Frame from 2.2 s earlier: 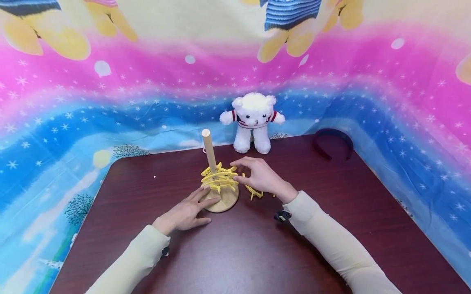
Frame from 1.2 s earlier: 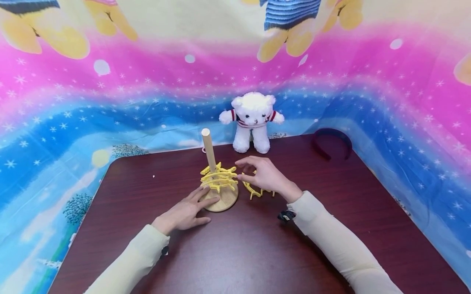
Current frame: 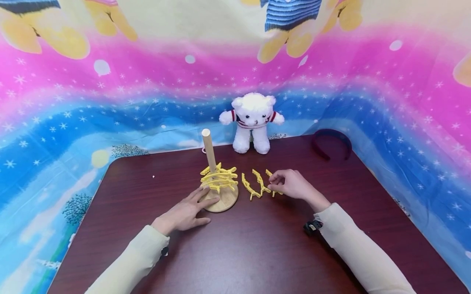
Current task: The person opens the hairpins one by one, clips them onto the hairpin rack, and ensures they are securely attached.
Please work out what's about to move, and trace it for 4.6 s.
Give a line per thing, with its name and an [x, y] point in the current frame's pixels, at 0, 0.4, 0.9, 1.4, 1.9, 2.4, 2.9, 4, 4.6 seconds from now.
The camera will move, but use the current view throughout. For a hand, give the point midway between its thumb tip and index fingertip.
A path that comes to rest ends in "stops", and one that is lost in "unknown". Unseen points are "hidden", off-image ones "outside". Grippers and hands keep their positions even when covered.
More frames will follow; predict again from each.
yellow hair clip: [270, 178] [270, 178] [272, 181] [272, 179] [273, 179] [273, 174] [265, 166] [239, 165] [229, 165]
right hand: [271, 185] [277, 189] [278, 192] [281, 191] [283, 190] [285, 178] [277, 172] [255, 173] [244, 171]

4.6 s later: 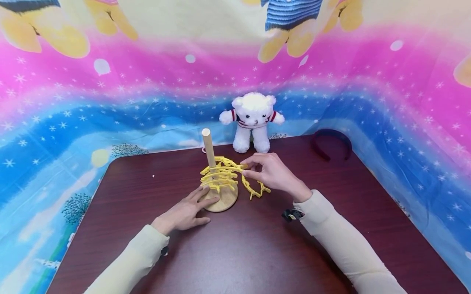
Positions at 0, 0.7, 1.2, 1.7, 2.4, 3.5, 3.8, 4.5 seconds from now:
yellow hair clip: [229, 165] [218, 164] stops
right hand: [244, 171] [233, 167] [232, 165] [233, 164] [241, 166] [260, 183] [263, 186] [265, 189]

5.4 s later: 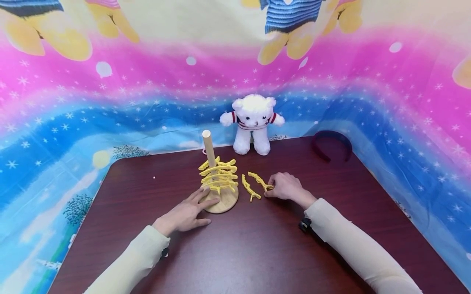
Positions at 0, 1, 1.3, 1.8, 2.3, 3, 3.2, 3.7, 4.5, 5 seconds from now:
yellow hair clip: [260, 180] [258, 168] [257, 163] [250, 158] [243, 156] [228, 158] [224, 158] [218, 157] stops
right hand: [270, 192] [270, 173] [269, 168] [265, 166] [260, 163] [243, 164] [239, 163] [234, 162] [232, 157] [233, 157]

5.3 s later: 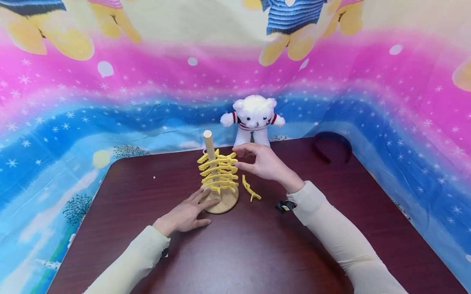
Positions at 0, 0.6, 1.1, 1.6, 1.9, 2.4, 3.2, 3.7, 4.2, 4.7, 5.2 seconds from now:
yellow hair clip: [249, 189] [249, 189] [249, 189] [248, 187] [248, 187] [250, 187] [249, 186] [249, 181] [251, 168] [252, 157] [249, 151]
right hand: [236, 158] [250, 171] [254, 183] [253, 193] [254, 195] [259, 195] [262, 195] [263, 184] [265, 172] [266, 161] [267, 156]

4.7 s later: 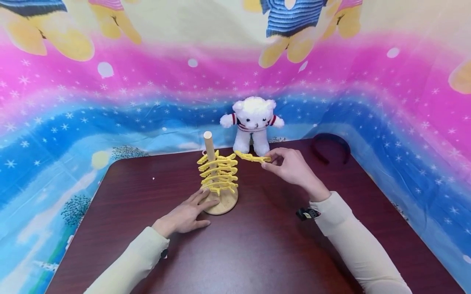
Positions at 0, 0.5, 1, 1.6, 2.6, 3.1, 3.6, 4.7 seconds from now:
yellow hair clip: [252, 158] [249, 152] [242, 154] [227, 154] [216, 153] stops
right hand: [266, 162] [267, 157] [258, 158] [244, 157] [233, 155] [232, 151] [233, 148] [240, 151]

